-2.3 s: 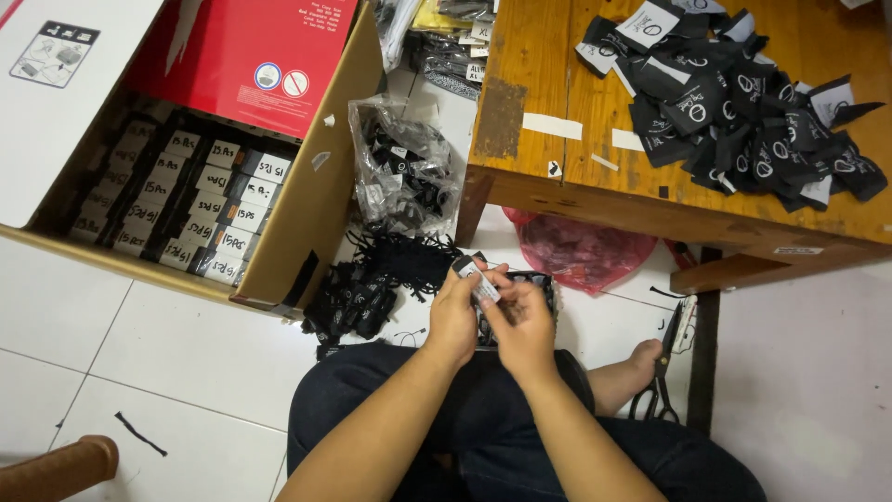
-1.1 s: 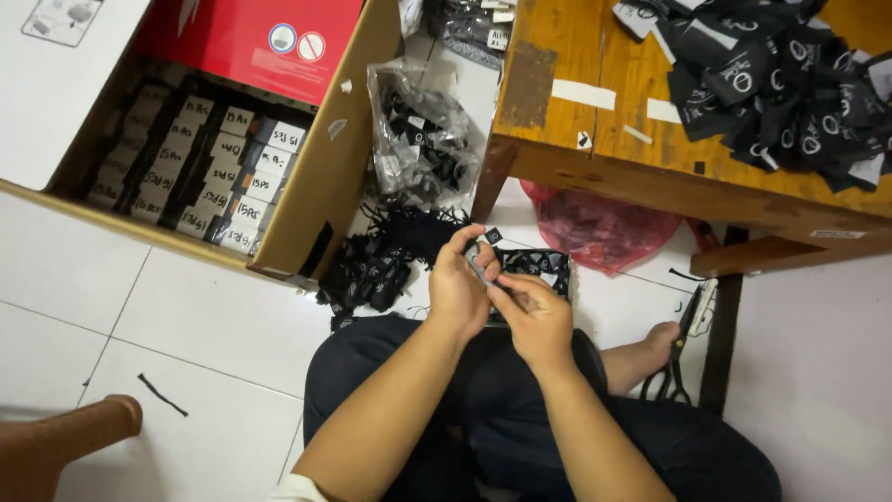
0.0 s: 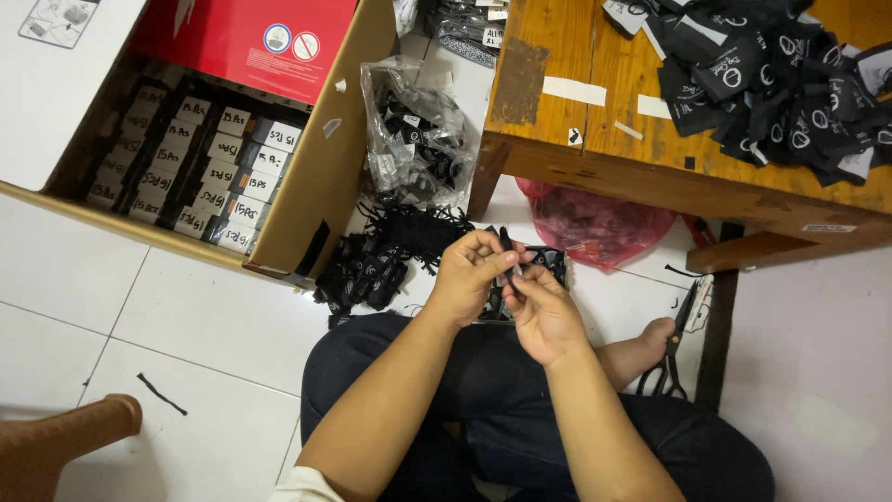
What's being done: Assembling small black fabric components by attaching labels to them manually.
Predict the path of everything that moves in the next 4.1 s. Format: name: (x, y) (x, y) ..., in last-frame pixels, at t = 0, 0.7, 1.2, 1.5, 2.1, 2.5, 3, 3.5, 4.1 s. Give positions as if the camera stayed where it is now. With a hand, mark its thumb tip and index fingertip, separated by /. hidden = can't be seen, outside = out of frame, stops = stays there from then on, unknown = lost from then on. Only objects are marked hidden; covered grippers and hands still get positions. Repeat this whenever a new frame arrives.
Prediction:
left hand: (520, 255)/(501, 252) (525, 252)/(510, 252) (531, 268)/(516, 260) (524, 267)/(507, 256) (524, 265)/(517, 231) (523, 263)/(516, 227) (511, 261)/(502, 218) (520, 257)/(519, 255) (518, 258)/(518, 256)
right hand: (521, 277)/(528, 279) (507, 286)/(522, 275) (506, 291)/(517, 276) (508, 291)/(517, 274) (507, 288)/(518, 264) (510, 285)/(519, 263) (524, 275)/(529, 264) (523, 270)/(537, 252) (513, 262)/(526, 262)

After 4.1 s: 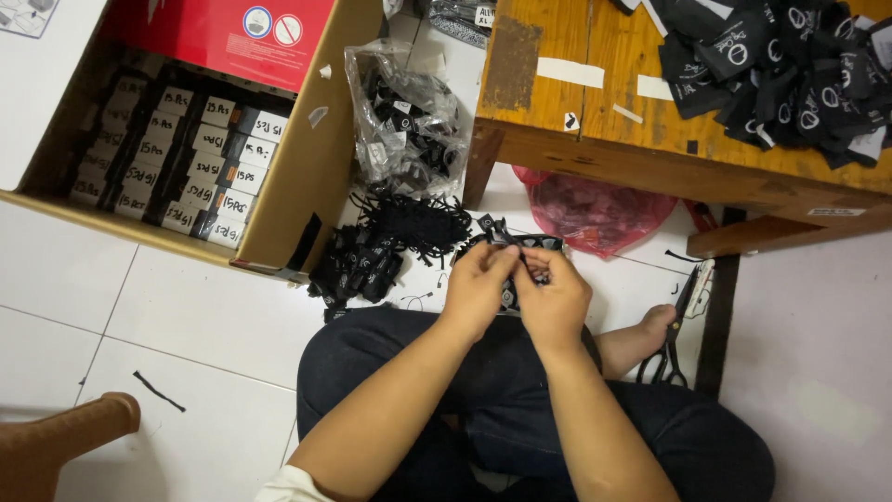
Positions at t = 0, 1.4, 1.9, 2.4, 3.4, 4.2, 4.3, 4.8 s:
small stack of black fabric labels: (502, 240) (512, 243) (513, 246) (521, 257) stops
left hand: (515, 249)/(515, 246) (510, 253)/(501, 232) (505, 252)/(507, 238) (515, 262)/(515, 252) stops
right hand: (510, 253)/(524, 252) (509, 267)/(527, 252) (518, 265)/(530, 251) (537, 261)/(543, 244) (544, 258)/(542, 243) (544, 252)/(554, 259) (543, 252)/(557, 257) (548, 258)/(547, 239)

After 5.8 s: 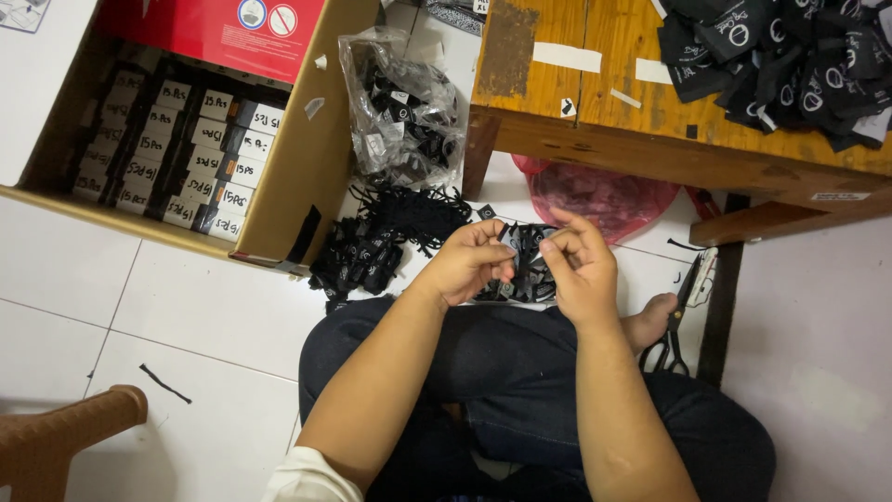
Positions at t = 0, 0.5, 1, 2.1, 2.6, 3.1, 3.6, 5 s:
right hand: (545, 245)/(555, 211) (542, 249)/(537, 236) (538, 249)/(536, 242) (541, 244)/(532, 238) (541, 250)/(528, 255) (531, 250)/(533, 246) (531, 245)/(536, 237) (541, 249)/(531, 244)

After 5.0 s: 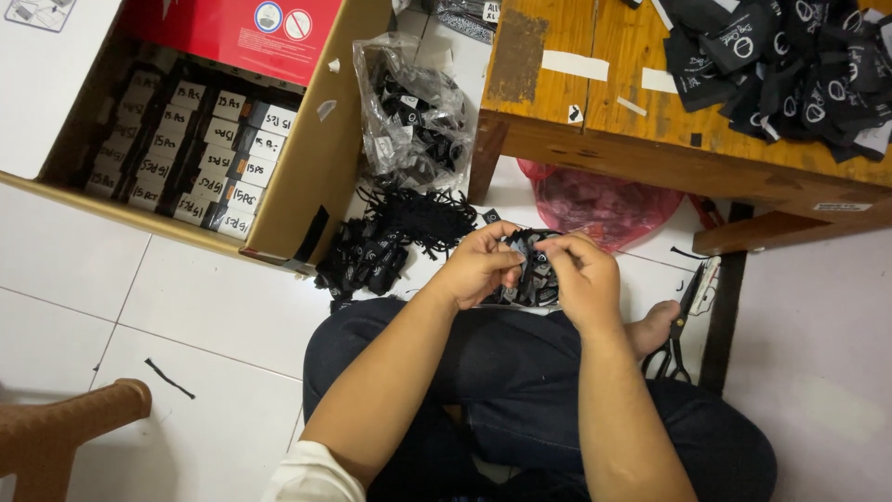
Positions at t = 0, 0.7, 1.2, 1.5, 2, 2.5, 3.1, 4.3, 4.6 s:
right hand: (547, 252)/(537, 247) (534, 259)/(537, 254) (532, 255)/(534, 252) (537, 255)/(547, 233) (535, 250)/(538, 251) (533, 248)/(538, 249) (537, 252)/(527, 229) (530, 252)/(535, 243) (538, 251)/(534, 239)

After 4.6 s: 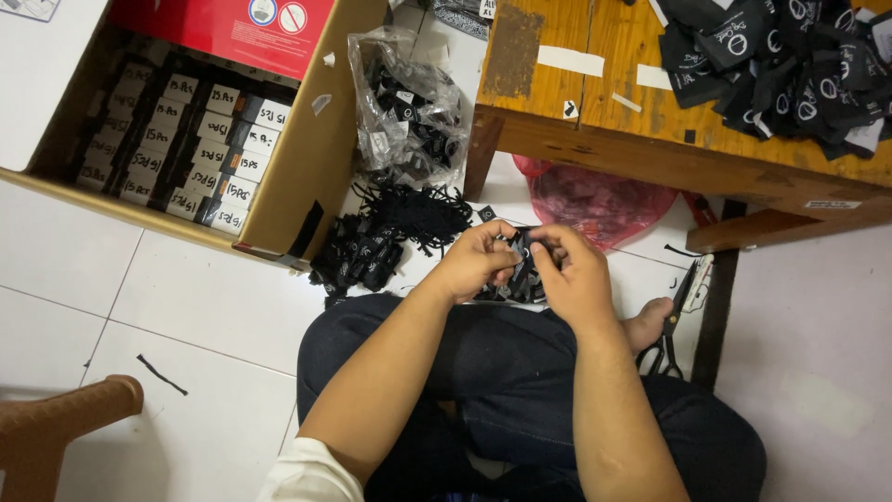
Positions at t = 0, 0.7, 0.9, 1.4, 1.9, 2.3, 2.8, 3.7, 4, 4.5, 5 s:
left hand: (515, 260)/(514, 239) (515, 259)/(518, 240) (516, 257)/(519, 238) (505, 239)/(506, 212) (517, 246)/(526, 232) (515, 243)/(518, 232) (517, 244)/(520, 234) (518, 271)/(527, 245) (522, 275)/(529, 243) (523, 270)/(527, 238) (521, 282)/(527, 238)
right hand: (536, 248)/(532, 236) (523, 253)/(532, 245) (521, 253)/(538, 236) (516, 247)/(531, 240) (531, 240)/(535, 235) (527, 246)/(537, 237) (529, 246)/(535, 246) (540, 242)/(542, 242) (543, 241)/(543, 241) (536, 247)/(541, 243) (555, 267)/(525, 250)

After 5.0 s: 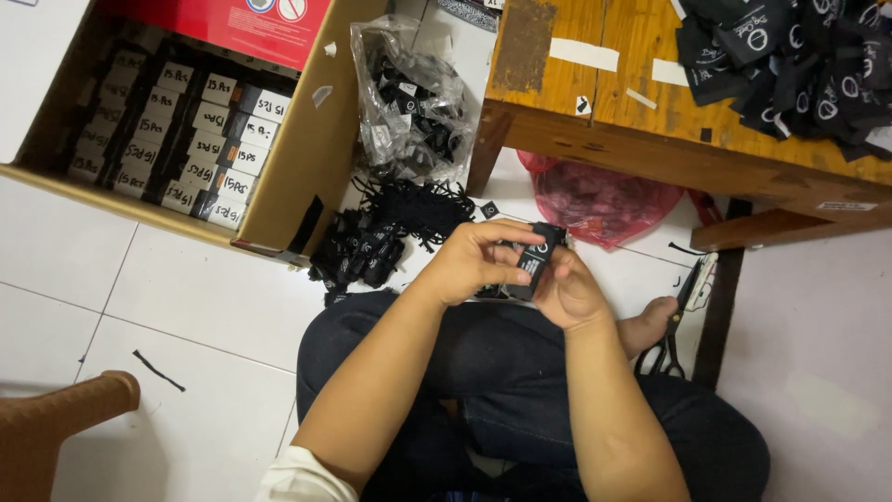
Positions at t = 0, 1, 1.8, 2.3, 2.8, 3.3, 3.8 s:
small stack of black fabric labels: (535, 261) (539, 265) (539, 268) (529, 242) (533, 247) (534, 243) (530, 240)
left hand: (527, 279)/(534, 234) (531, 288)/(543, 241) (533, 292)/(547, 242) (529, 267)/(536, 226) (529, 272)/(540, 232) (528, 262)/(536, 234) (525, 261)/(534, 230)
right hand: (561, 263)/(530, 245) (554, 270)/(530, 251) (557, 269)/(533, 255) (546, 237)/(546, 237) (542, 242)/(546, 242) stops

